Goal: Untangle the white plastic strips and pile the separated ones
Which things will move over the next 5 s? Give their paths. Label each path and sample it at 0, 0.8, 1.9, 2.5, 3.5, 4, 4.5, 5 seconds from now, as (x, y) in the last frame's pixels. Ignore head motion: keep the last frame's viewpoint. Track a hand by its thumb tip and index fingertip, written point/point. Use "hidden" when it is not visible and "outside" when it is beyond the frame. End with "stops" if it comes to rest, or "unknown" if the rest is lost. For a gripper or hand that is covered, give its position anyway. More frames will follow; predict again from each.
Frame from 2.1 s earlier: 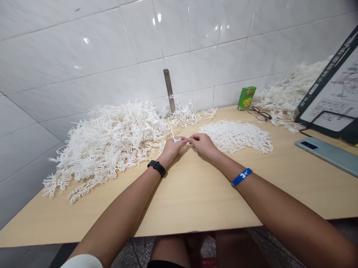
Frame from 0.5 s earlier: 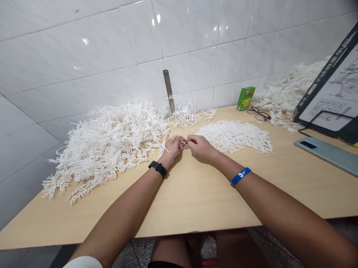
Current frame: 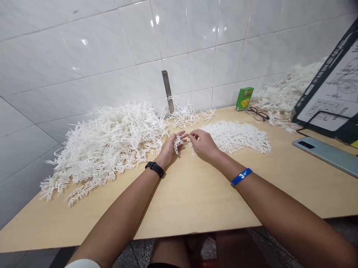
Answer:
left hand: (177, 132)/(185, 133) (181, 135)/(184, 139) (178, 133)/(182, 137) (181, 136)/(180, 141) (172, 135)/(173, 137) (173, 131)/(179, 129) (165, 128)/(175, 131) (183, 135)/(189, 134)
right hand: (191, 137)/(188, 139) (186, 137)/(191, 146) (184, 140)/(188, 141) (184, 139)/(189, 148) (187, 138)/(189, 144) (180, 146)/(182, 149) (183, 143)/(188, 148) (186, 137)/(187, 141)

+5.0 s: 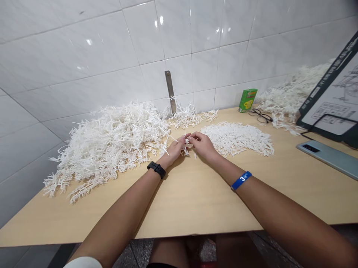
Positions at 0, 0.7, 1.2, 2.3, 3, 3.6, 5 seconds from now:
white branched plastic strip cluster: (186, 145) (180, 144) (181, 143) (181, 146) (186, 143) (178, 142) (180, 141)
left hand: (185, 135)/(191, 135) (175, 131)/(187, 135) (177, 132)/(187, 136) (175, 131)/(186, 137) (185, 134)/(190, 136) (175, 130)/(182, 136) (176, 131)/(185, 135)
right hand: (188, 138)/(189, 141) (182, 147)/(182, 148) (185, 140)/(182, 142) (186, 147)/(189, 151) (189, 141)/(191, 146) (198, 139)/(195, 140) (194, 139)/(191, 140)

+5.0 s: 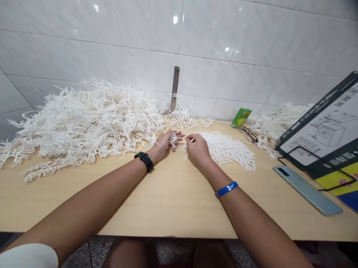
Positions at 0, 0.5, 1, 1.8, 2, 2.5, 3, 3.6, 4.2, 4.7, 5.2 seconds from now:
left hand: (172, 128)/(180, 134) (177, 131)/(185, 133) (178, 131)/(187, 134) (177, 130)/(185, 134) (175, 130)/(183, 135) (170, 130)/(176, 134) (176, 130)/(186, 135) (172, 129)/(177, 137) (175, 129)/(185, 133) (167, 128)/(173, 134) (173, 129)/(184, 131)
right hand: (187, 141)/(184, 141) (180, 138)/(182, 139) (178, 140)/(180, 140) (178, 142)/(179, 145) (179, 144)/(180, 147) (185, 143)/(186, 146) (177, 141)/(177, 143) (180, 144)/(180, 149) (178, 142)/(177, 144) (180, 145)/(181, 151) (180, 140)/(179, 140)

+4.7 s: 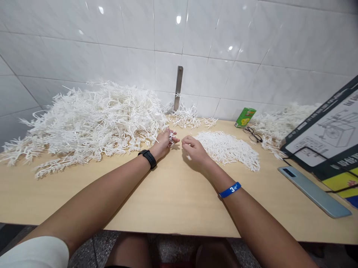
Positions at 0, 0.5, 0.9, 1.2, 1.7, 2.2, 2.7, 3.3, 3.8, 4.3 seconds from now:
white branched plastic strip cluster: (171, 138) (179, 139) (182, 145) (182, 141) (183, 143) (184, 144) (175, 136) (183, 143) (181, 144) (181, 140)
left hand: (170, 127)/(176, 133) (177, 128)/(188, 131) (184, 132)/(192, 136) (182, 131)/(191, 137) (182, 131)/(190, 135) (186, 134)/(191, 139) (173, 127)/(178, 132) (185, 134)/(191, 137) (182, 131)/(189, 133) (178, 127)/(183, 133)
right hand: (183, 144)/(184, 150) (184, 139)/(183, 139) (182, 140)/(182, 142) (180, 143)/(181, 142) (182, 141)/(182, 144) (185, 138)/(184, 141) (188, 141)/(186, 146) (185, 135)/(185, 142) (183, 141)/(187, 149) (191, 141)/(189, 144)

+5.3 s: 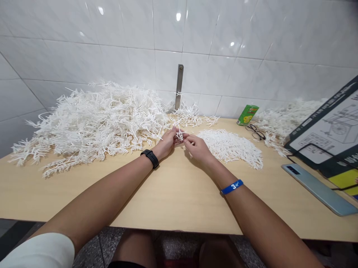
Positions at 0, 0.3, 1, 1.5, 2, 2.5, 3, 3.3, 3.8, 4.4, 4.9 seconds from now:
white branched plastic strip cluster: (180, 136) (184, 139) (178, 137) (183, 139) (172, 134) (181, 139) (175, 134) (182, 139) (175, 134) (181, 139) (202, 145)
left hand: (177, 125)/(182, 132) (181, 128)/(189, 132) (178, 126)/(181, 134) (183, 129)/(189, 134) (173, 124)/(176, 133) (182, 128)/(187, 134) (174, 125)/(178, 133) (182, 128)/(187, 135) (176, 124)/(178, 135) (195, 150)/(194, 153) (183, 130)/(186, 132)
right hand: (186, 142)/(187, 148) (192, 135)/(190, 137) (185, 142)/(185, 148) (187, 137)/(185, 140) (184, 143)/(187, 149) (187, 139)/(184, 141) (187, 142)/(188, 147) (190, 136)/(188, 140) (188, 139)/(192, 148) (195, 132)/(191, 135) (214, 123)/(204, 124)

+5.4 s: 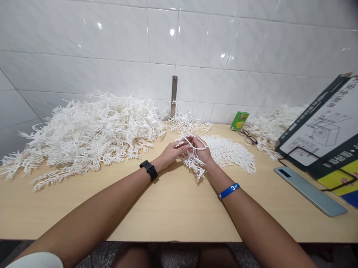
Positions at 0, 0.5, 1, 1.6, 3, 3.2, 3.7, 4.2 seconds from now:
white branched plastic strip cluster: (194, 157) (194, 160) (194, 160) (175, 144) (179, 147) (179, 148) (177, 145) (173, 141)
left hand: (191, 147)/(192, 148) (196, 158)/(196, 154) (194, 164)/(194, 164) (172, 136)/(173, 138) (182, 140)/(183, 146) (183, 142)/(184, 147) (182, 141)/(186, 144) (175, 135)/(180, 140)
right hand: (192, 135)/(187, 138) (191, 135)/(186, 139) (191, 135)/(183, 137) (183, 140)/(180, 135) (178, 147)/(179, 150) (178, 147)/(180, 151) (176, 148)/(177, 151) (176, 147)/(180, 155)

